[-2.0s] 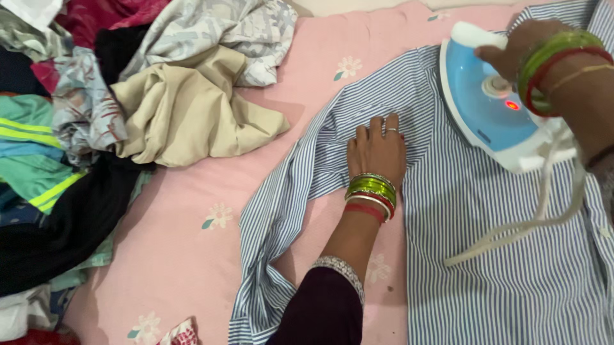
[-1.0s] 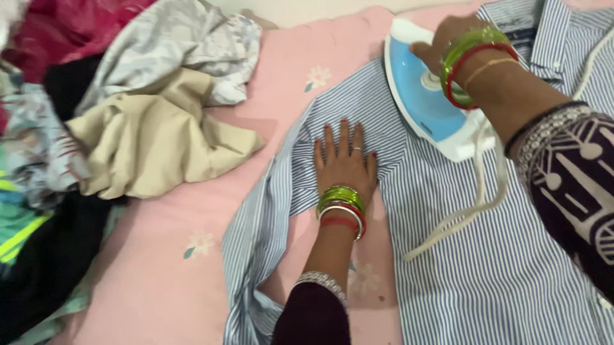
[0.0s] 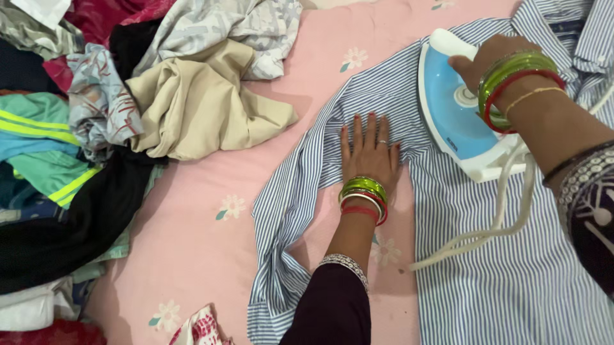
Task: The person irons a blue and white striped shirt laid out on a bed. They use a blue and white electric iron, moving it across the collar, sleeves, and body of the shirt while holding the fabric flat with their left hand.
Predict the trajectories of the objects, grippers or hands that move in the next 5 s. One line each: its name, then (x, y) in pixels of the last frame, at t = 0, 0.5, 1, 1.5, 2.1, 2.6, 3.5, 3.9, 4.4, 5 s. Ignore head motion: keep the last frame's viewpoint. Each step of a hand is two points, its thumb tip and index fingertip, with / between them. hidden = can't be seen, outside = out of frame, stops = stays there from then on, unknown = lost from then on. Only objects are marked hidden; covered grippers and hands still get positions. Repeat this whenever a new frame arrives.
blue and white electric iron: (470, 103) (494, 232) (485, 233) (498, 279) (525, 302) (604, 287) outside (612, 325) outside (563, 330)
left hand: (396, 143)/(382, 115) (377, 200)/(359, 165) (375, 242)/(356, 207) (373, 256)/(355, 220) (389, 240)/(376, 209) (449, 242)/(440, 204) (438, 261)/(430, 227) (435, 267)/(415, 232) (427, 322)/(401, 280) outside/(431, 321)
right hand: (452, 62)/(492, 79) (478, 202)/(501, 191) (478, 209)/(499, 195) (483, 239)/(528, 251) (526, 271)/(554, 255) (613, 250)/outside outside outside (579, 315)/outside (544, 298)/(576, 285)

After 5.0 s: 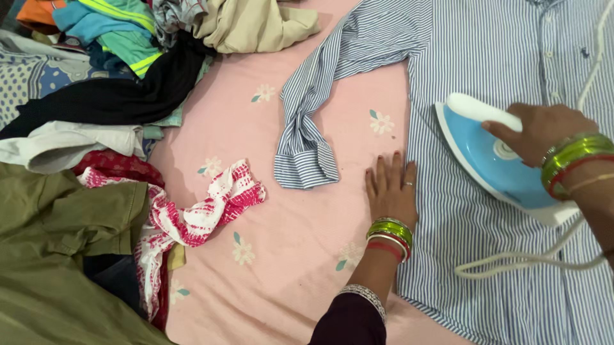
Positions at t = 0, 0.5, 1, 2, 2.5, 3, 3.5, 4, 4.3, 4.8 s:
blue and white electric iron: (502, 153) (467, 143) (453, 132) (536, 227) (540, 190) (533, 254) (516, 232) (468, 206) (456, 236) (439, 208)
left hand: (403, 192)/(411, 160) (405, 205)/(393, 172) (407, 210)/(389, 173) (423, 190)/(416, 158) (441, 189)/(429, 159) (433, 233)/(422, 199) (409, 240)/(393, 212) (392, 256)/(381, 243) (384, 277)/(374, 259) (376, 290)/(349, 255)
right hand: (487, 125)/(515, 125) (445, 121)/(463, 116) (435, 105)/(460, 101) (534, 196)/(568, 207) (544, 155)/(575, 169) (534, 222)/(563, 233) (507, 207)/(538, 208) (452, 183)/(474, 174) (442, 217)/(462, 204) (421, 186)/(444, 175)

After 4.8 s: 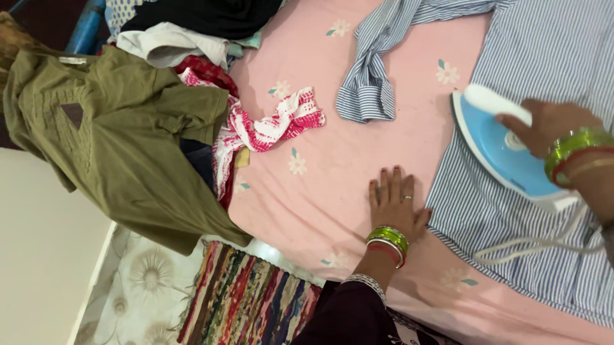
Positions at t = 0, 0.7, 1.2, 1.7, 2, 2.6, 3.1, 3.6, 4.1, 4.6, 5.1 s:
blue and white electric iron: (513, 146) (489, 229) (483, 242) (475, 246) (483, 253) (482, 253) (537, 301) (588, 315) (611, 311) outside outside
left hand: (427, 209)/(408, 175) (408, 214)/(403, 185) (404, 214)/(402, 187) (399, 214)/(394, 187) (400, 207)/(396, 181) (388, 209)/(398, 182) (439, 207)/(439, 182) (482, 228)/(484, 194) (487, 228)/(488, 194) (519, 235)/(518, 196) (519, 238)/(521, 199)
right hand: (501, 118)/(529, 114) (478, 208)/(507, 206) (473, 225)/(497, 217) (464, 228)/(490, 225) (475, 238)/(499, 232) (476, 240)/(502, 235) (536, 288)/(564, 293) (591, 295)/outside outside outside outside

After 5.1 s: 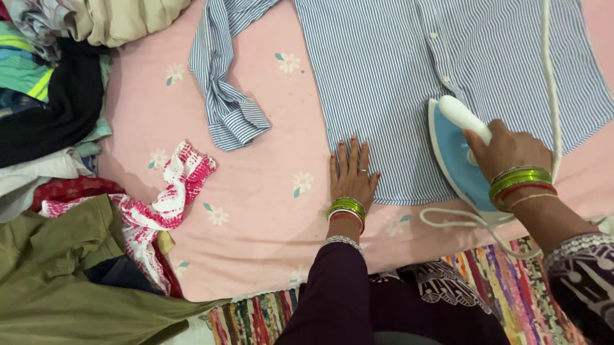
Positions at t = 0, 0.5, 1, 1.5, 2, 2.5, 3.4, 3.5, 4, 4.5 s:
blue and white electric iron: (469, 156) (481, 177) (437, 102) (427, 72) (411, 33) (411, 57) outside outside outside outside
left hand: (378, 173)/(363, 142) (373, 157)/(359, 130) (372, 134)/(358, 107) (338, 95)/(329, 74) (331, 59)/(319, 34) (321, 62)/(312, 39) (297, 1)/outside outside outside outside
right hand: (467, 135)/(494, 142) (478, 158)/(503, 165) (435, 72)/(456, 89) (422, 41)/(443, 55) outside/(430, 16) (410, 32)/(434, 40) outside outside outside outside

